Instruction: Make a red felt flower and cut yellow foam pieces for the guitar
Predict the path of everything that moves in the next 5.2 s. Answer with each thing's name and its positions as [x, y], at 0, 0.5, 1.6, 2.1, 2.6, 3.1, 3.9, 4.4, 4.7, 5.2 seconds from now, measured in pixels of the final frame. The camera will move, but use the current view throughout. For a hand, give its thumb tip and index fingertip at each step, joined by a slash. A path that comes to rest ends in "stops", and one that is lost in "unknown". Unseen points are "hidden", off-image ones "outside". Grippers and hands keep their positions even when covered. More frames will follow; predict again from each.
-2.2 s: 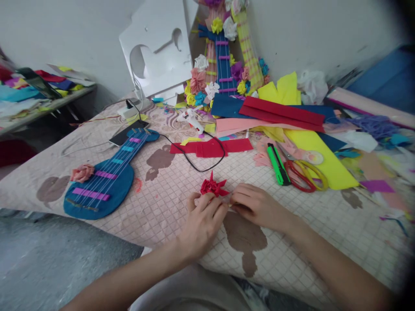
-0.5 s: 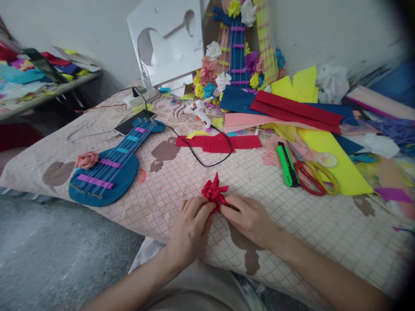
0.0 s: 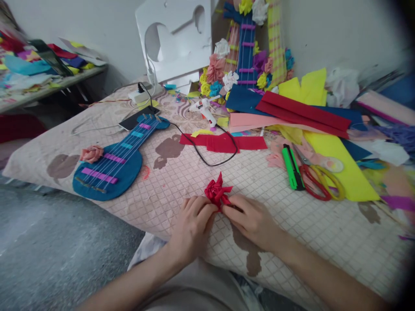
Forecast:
red felt flower: [218, 193] [217, 193] [219, 196] [219, 197] [220, 197] [220, 196] [217, 197] [200, 183] [186, 173] [182, 172]
thin wooden stick: hidden hidden hidden hidden hidden hidden [239, 212] [252, 148] [245, 144] [247, 148]
left hand: [216, 213]/[219, 212] [217, 215]/[221, 213] [214, 212]/[217, 212] [215, 211]/[216, 210] [215, 209]/[216, 207] [216, 211]/[218, 208] [214, 211]/[216, 209] [194, 192]/[198, 192] [177, 181]/[182, 183] [173, 180]/[179, 182]
right hand: [229, 212]/[221, 211] [228, 212]/[223, 213] [228, 212]/[223, 209] [229, 212]/[224, 210] [228, 212]/[224, 209] [227, 211]/[223, 211] [251, 215]/[248, 215] [263, 161]/[260, 156] [247, 143]/[246, 139] [222, 137]/[224, 137]

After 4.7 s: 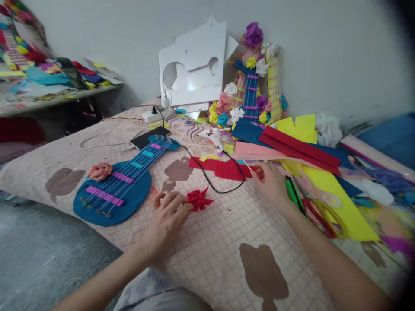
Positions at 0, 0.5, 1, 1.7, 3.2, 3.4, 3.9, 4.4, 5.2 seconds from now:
white hot glue gun: [213, 138] [213, 138] [213, 138] [213, 137] [223, 219] [220, 219] [218, 218] [222, 220] [241, 222]
right hand: [254, 172]/[253, 168] [229, 163]/[231, 163] [236, 134]/[237, 139] [210, 143]/[212, 141] [229, 230]/[225, 229] [226, 229]/[224, 228] [225, 228]/[224, 229] [229, 230]/[226, 231] [242, 234]/[234, 222]

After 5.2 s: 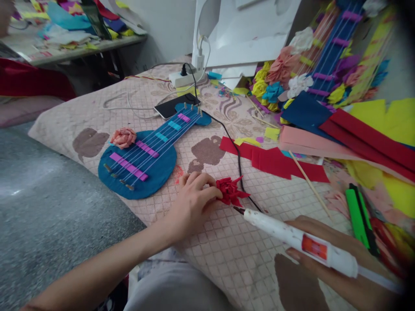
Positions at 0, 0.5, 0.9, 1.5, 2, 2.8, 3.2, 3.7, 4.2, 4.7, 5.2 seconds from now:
white hot glue gun: [303, 243] [310, 240] [289, 235] [278, 231] [282, 237] [282, 237] [279, 244] [304, 181] [320, 140] [265, 123] [266, 123]
left hand: [220, 199]/[223, 200] [221, 199]/[225, 185] [221, 198]/[229, 179] stops
right hand: [291, 250]/[281, 232] [291, 246]/[290, 241] [289, 246]/[279, 231] [285, 244]/[274, 227] [288, 248]/[276, 229] [285, 246]/[273, 230] [288, 256]/[270, 237] unknown

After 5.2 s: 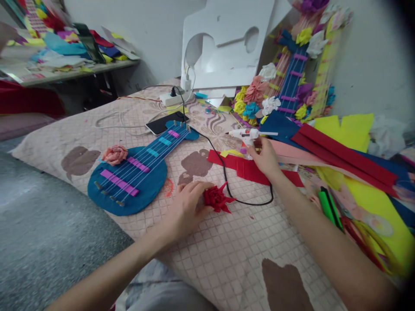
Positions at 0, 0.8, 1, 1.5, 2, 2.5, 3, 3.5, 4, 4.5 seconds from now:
red felt flower: [217, 199] [217, 197] [217, 199] [217, 199] [217, 199] [218, 199] [218, 200] [218, 201] [223, 202] [244, 215]
thin wooden stick: [286, 190] [286, 190] [286, 190] [286, 190] [286, 190] [286, 190] [286, 190] [286, 190] [294, 189] [300, 194]
left hand: [208, 205]/[214, 189] [209, 204]/[214, 189] [209, 205]/[215, 189] [209, 205]/[215, 189] [210, 206]/[214, 189] [211, 206]/[215, 190] [211, 205]/[215, 191] [217, 214]/[216, 190] [216, 211]/[226, 188] [222, 218]/[257, 201]
right hand: [248, 146]/[251, 139] [229, 212]/[222, 213] [233, 218]/[228, 222] [271, 197]/[268, 197] [236, 211]/[231, 199] [233, 215]/[226, 205] [232, 216]/[225, 207] [259, 211]/[256, 200] [303, 199]/[297, 197] [313, 201]/[307, 199]

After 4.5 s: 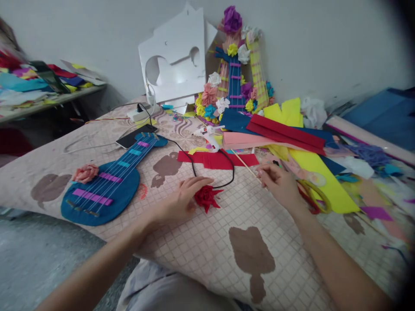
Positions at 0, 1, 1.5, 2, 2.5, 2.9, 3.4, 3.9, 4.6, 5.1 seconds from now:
red felt flower: [206, 197] [205, 198] [201, 202] [202, 200] [202, 200] [202, 201] stops
thin wooden stick: [249, 169] [250, 167] [238, 171] [208, 213] [208, 215] [209, 215] [205, 216] [204, 218] stops
left hand: [190, 205]/[213, 183] [198, 206]/[205, 183] [190, 214]/[195, 194] [193, 218]/[195, 206] [198, 216]/[201, 213] [199, 214]/[201, 215] [199, 215]/[202, 215] [199, 218]/[203, 218] [198, 220]/[204, 218] [198, 220]/[201, 222]
right hand: [259, 172]/[257, 172] [263, 176]/[260, 176] [251, 184]/[246, 181] [224, 215]/[215, 213] [223, 217]/[216, 216] [221, 218]/[215, 215] [210, 218]/[208, 215] [209, 218]/[207, 218] [208, 219]/[206, 221] [208, 220]/[207, 223]

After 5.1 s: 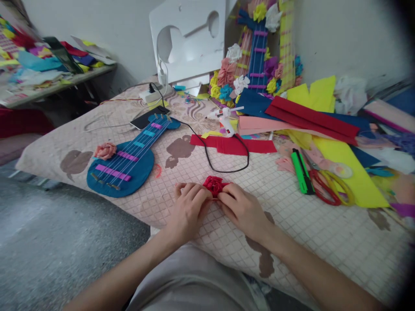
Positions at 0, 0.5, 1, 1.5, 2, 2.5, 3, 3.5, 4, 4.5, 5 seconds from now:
thin wooden stick: [216, 199] hidden hidden hidden hidden hidden hidden hidden [234, 205] [269, 167] hidden
left hand: [211, 200]/[214, 202] [213, 202]/[217, 201] [212, 200]/[215, 200] [212, 200]/[214, 200] [212, 200]/[215, 201] [212, 199]/[215, 200] [212, 199]/[215, 201] [212, 200]/[215, 202] [210, 199]/[214, 201] [206, 193]/[209, 195] [205, 194]/[206, 196]
right hand: [221, 201]/[219, 204] [220, 202]/[219, 203] [221, 202]/[215, 203] [222, 201]/[218, 202] [221, 201]/[219, 202] [221, 202]/[217, 203] [221, 202]/[220, 205] [221, 203]/[219, 205] [249, 209]/[244, 208] [278, 172]/[278, 174] [244, 143]/[246, 139]

